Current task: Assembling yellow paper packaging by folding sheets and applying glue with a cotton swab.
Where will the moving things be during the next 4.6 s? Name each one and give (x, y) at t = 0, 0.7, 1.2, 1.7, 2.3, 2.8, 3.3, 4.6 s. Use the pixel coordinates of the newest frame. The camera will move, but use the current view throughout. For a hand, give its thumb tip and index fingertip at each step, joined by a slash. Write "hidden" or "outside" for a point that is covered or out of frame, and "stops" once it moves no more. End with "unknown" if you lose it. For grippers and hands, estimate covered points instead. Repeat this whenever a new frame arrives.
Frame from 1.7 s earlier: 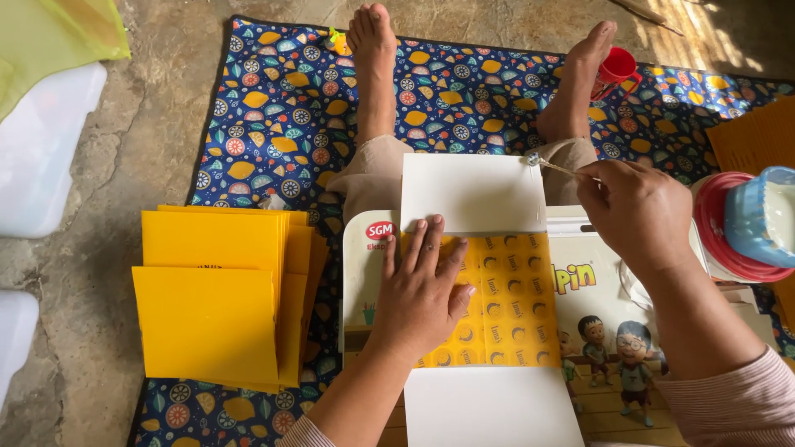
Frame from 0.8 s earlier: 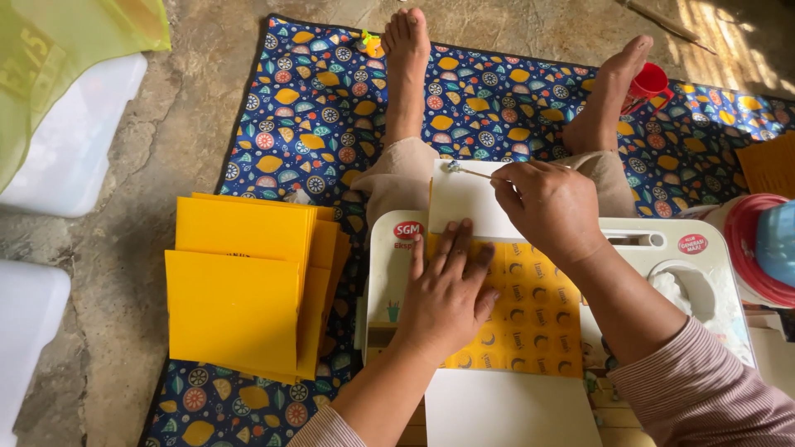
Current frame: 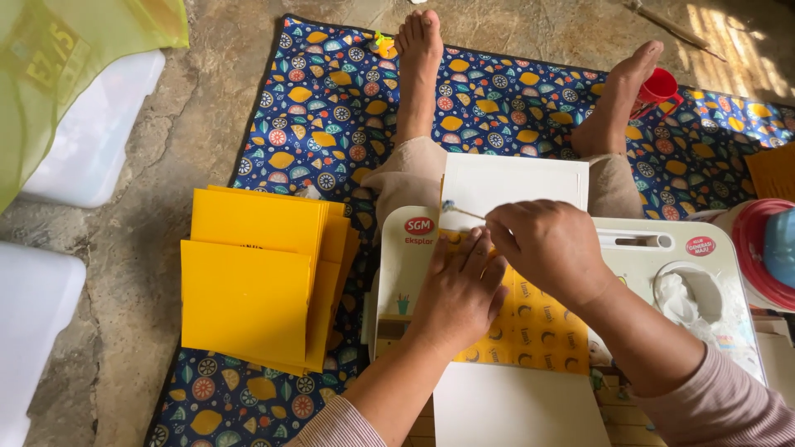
cotton swab: (468, 214) (473, 171) (470, 210) (478, 195) (528, 166) (595, 180) (603, 228) (601, 223)
right hand: (495, 217)/(499, 223) (502, 177)/(503, 180) (500, 212)/(498, 223) (508, 197)/(508, 203) (563, 166)/(563, 168) (633, 183)/(632, 189) (643, 229)/(653, 243) (645, 229)/(644, 233)

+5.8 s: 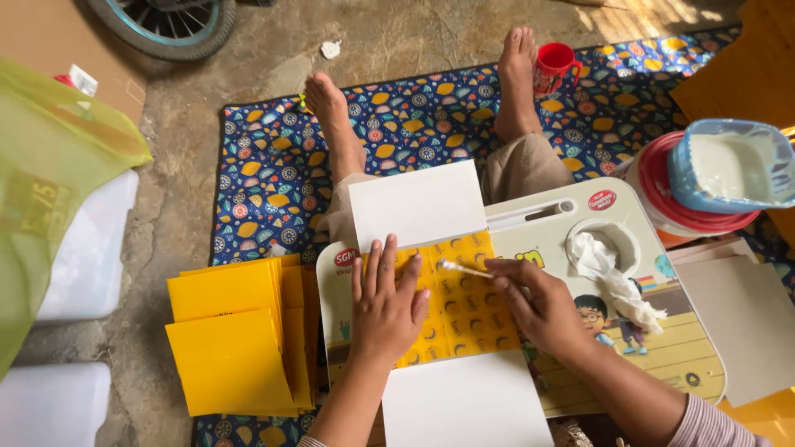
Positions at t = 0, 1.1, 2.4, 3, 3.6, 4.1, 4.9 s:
yellow paper packaging with white flaps: (437, 300) (433, 294) (437, 321) (442, 323) (444, 321) (443, 324) (431, 316)
cotton swab: (470, 271) (510, 228) (529, 223) (512, 229) (475, 199) (472, 214) hidden
left hand: (425, 287)/(418, 256) (400, 271)/(371, 164) (452, 272)/(432, 258) (479, 285)/(485, 249) (460, 279)/(450, 229) (344, 243)/(336, 225) (350, 281)/(345, 265)
right hand: (498, 280)/(489, 276) (537, 247)/(524, 246) (555, 243)/(544, 239) (542, 246)/(529, 242) (499, 224)/(485, 220) (495, 231)/(483, 225) (643, 195)/(635, 188)

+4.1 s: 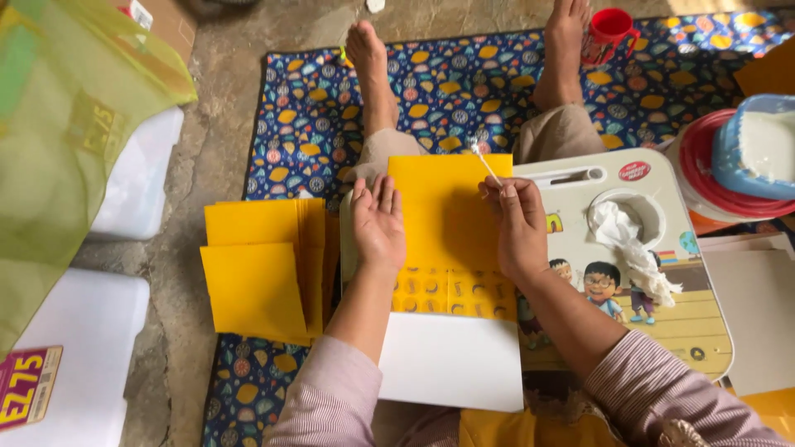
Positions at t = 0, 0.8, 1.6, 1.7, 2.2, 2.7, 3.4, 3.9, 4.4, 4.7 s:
yellow paper packaging with white flaps: (450, 273) (439, 268) (415, 237) (413, 238) (421, 231) (416, 229) (413, 230) (415, 232) (408, 228) (408, 229)
cotton swab: (488, 168) hidden (756, 129) (764, 119) (733, 171) (544, 245) (554, 263) (520, 232) (547, 262) (550, 261)
left hand: (360, 190)/(354, 174) (363, 226)/(360, 211) (442, 286)/(434, 251) (461, 296)/(456, 256) (473, 292)/(466, 251) stops
right hand: (510, 186)/(498, 179) (667, 150)/(659, 143) outside/(789, 137) outside (780, 185)/(766, 190) (584, 249)/(583, 245) (593, 260)/(591, 258) (552, 228)/(552, 230) (575, 254)/(592, 263) (580, 250)/(588, 253)

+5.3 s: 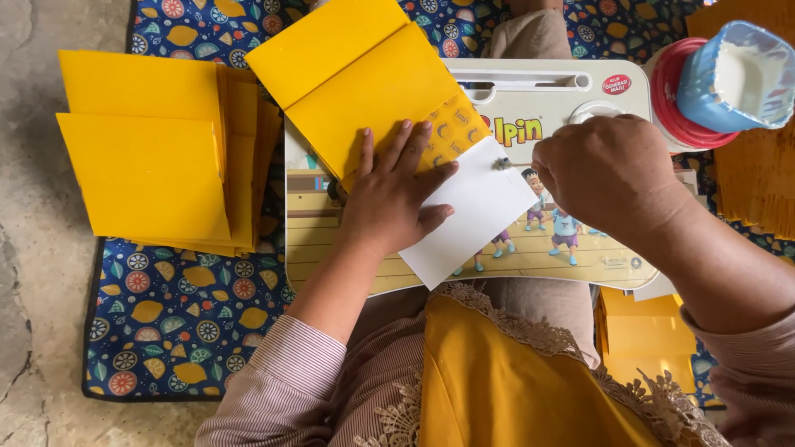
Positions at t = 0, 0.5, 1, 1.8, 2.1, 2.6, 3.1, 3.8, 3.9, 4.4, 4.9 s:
yellow paper packaging with white flaps: (388, 127) (385, 130) (384, 130) (387, 130) (385, 130) (385, 128) (397, 140) (376, 137) (376, 138) (379, 137) (383, 139)
cotton swab: (520, 165) (545, 205) (515, 242) (454, 306) (487, 268) (588, 200) (450, 248) (441, 280) (431, 268) (400, 241) (463, 309)
left hand: (454, 208)/(452, 166) (454, 206)/(452, 165) (454, 208)/(452, 165) (453, 206)/(451, 165) (454, 207)/(452, 165) (454, 207)/(453, 164) (414, 169)/(434, 138) stops
right hand: (552, 151)/(570, 167) (571, 199)/(596, 210) (548, 250)/(547, 252) (478, 318)/(480, 312) (526, 272)/(525, 273) (627, 205)/(626, 205) (489, 250)/(487, 250) (480, 275)/(485, 282) (465, 253)/(472, 262) (430, 241)/(435, 246) (503, 315)/(498, 310)

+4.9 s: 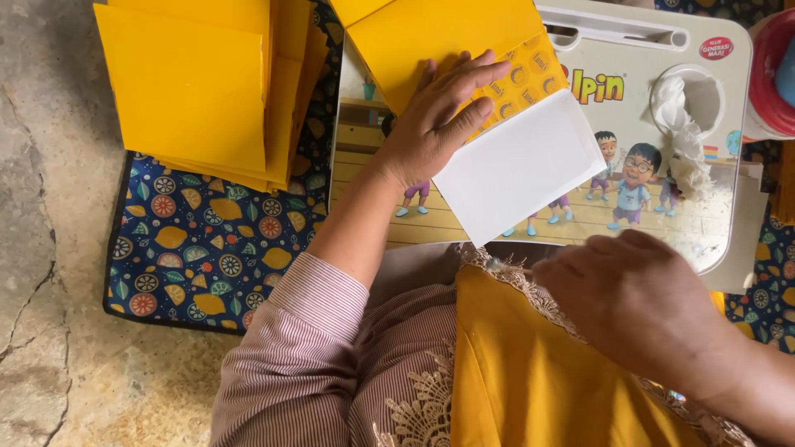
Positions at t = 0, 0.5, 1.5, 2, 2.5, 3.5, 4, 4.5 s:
yellow paper packaging with white flaps: (457, 65) (456, 68) (463, 67) (466, 69) (471, 71) (501, 68) (509, 71) (510, 62)
cotton swab: (517, 268) (493, 233) (619, 143) (618, 156) (613, 112) outside outside outside
left hand: (485, 107)/(509, 74) (484, 113)/(504, 79) (490, 121)/(505, 85) (492, 123)/(507, 87) (493, 125)/(506, 89) (492, 131)/(512, 90) stops
right hand: (562, 279)/(558, 274) (542, 252)/(529, 237) (663, 159)/(661, 156) (663, 162)/(662, 168) (653, 119)/(647, 126) outside outside outside

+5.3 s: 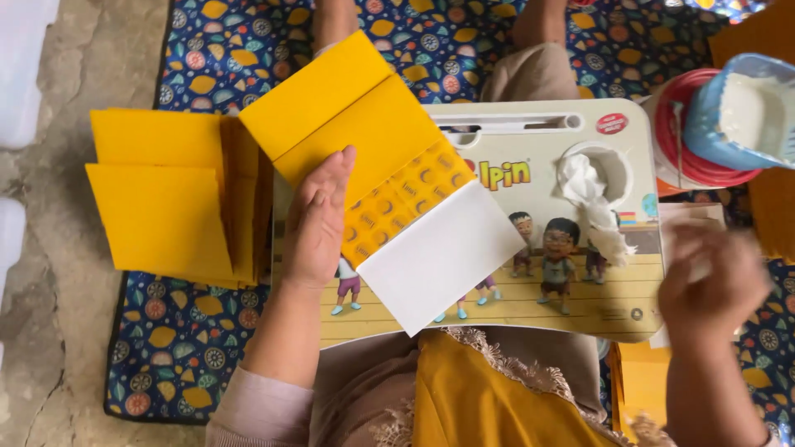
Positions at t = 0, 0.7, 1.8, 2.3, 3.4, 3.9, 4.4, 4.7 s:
yellow paper packaging with white flaps: (379, 178) (362, 190) (384, 183) (374, 176) (380, 170) (371, 174) (364, 178) (358, 181)
left hand: (327, 196)/(342, 160) (339, 180)/(331, 146) (341, 193)/(346, 163) (349, 218)/(339, 168) (372, 235)/(346, 164) (408, 222)/(383, 173) (343, 214)/(330, 158) (281, 206)/(267, 170)
right hand: (677, 233)/(679, 241) (451, 378)/(430, 343) (408, 358)/(396, 297) (407, 346)/(388, 284) (385, 260)/(393, 168) (414, 248)/(410, 150) (525, 158)/(527, 131) (570, 183)/(574, 171)

